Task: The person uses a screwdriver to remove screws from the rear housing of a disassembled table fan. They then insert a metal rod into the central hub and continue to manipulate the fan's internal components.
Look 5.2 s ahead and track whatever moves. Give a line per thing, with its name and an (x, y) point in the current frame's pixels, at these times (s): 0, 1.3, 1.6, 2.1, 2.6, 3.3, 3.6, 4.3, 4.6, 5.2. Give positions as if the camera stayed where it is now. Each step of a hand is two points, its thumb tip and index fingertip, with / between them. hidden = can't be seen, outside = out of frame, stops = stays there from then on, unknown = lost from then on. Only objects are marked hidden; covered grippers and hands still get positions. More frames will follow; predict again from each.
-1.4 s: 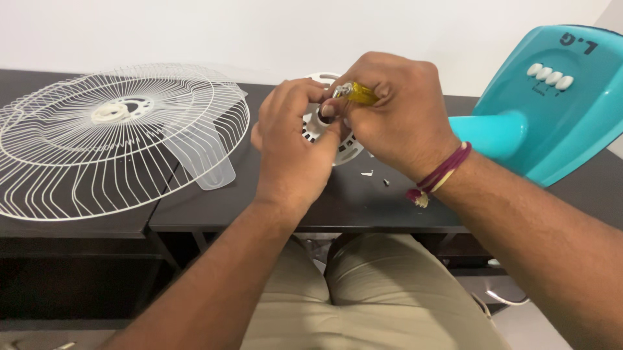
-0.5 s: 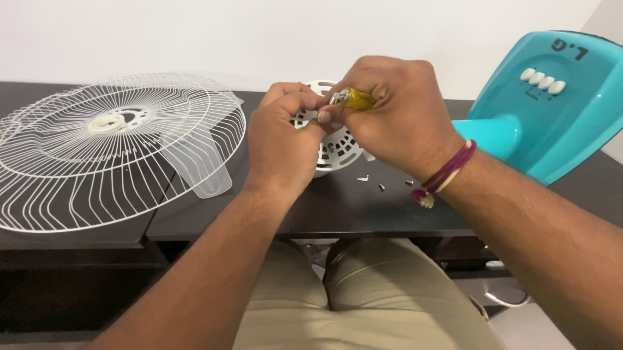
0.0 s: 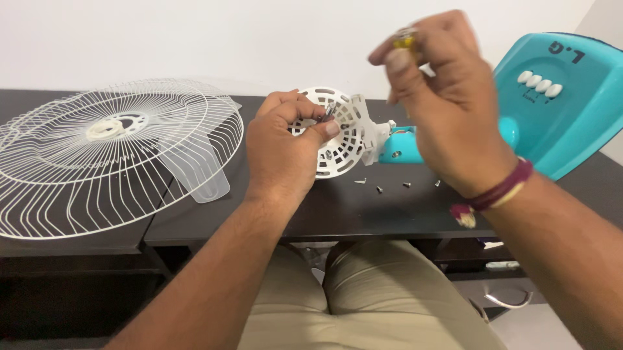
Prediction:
yellow-handled screwdriver: (408, 47) (348, 152) (355, 149) (360, 148) (358, 152) (359, 151) (357, 155) (346, 174) (350, 183) (353, 177)
teal table fan body with white motor housing: (504, 138) (471, 140) (471, 143) (471, 142) (472, 142) (472, 145) (473, 144) (470, 144) stops
right hand: (391, 54)/(379, 59) (341, 159)/(337, 136) (337, 154)/(338, 136) (332, 154)/(333, 136) (330, 157)/(333, 136) (330, 157)/(338, 142) (328, 161)/(339, 138) (328, 153)/(343, 154) (330, 165)/(338, 160) (333, 160)/(341, 150)

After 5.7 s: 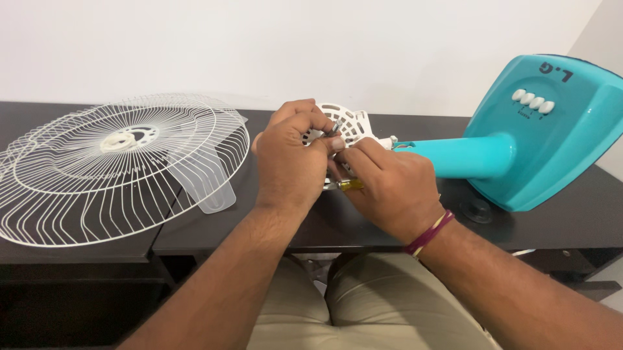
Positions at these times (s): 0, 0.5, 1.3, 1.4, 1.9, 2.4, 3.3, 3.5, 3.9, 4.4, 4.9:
yellow-handled screwdriver: (350, 184) (354, 183) (354, 189) (355, 194) (356, 177) (361, 176) (362, 176) (374, 170) (373, 176) (346, 181) (340, 182)
right hand: (338, 171)/(344, 159) (340, 169)/(341, 166) (337, 173)/(340, 162) (338, 179)/(340, 160) (333, 175)/(347, 163) (337, 171)/(342, 160) (337, 172)/(346, 164) (345, 168)/(357, 162) (346, 177)/(350, 162) (335, 181)/(350, 167) (331, 178)/(340, 159)

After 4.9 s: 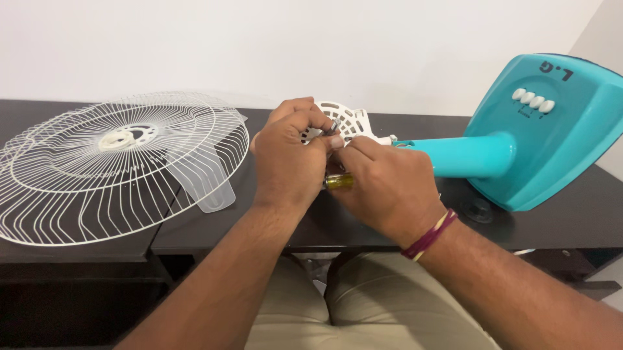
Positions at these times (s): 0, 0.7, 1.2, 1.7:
yellow-handled screwdriver: (339, 181) (332, 181) (431, 120) (428, 113)
teal table fan body with white motor housing: (469, 157) (469, 154) (498, 151) (458, 156)
left hand: (334, 138)/(329, 128) (333, 138)/(329, 129) (334, 138)/(329, 128) (327, 120)/(321, 116)
right hand: (329, 177)/(339, 158) (326, 187)/(334, 160) (404, 126)/(405, 117) (424, 122)/(427, 123)

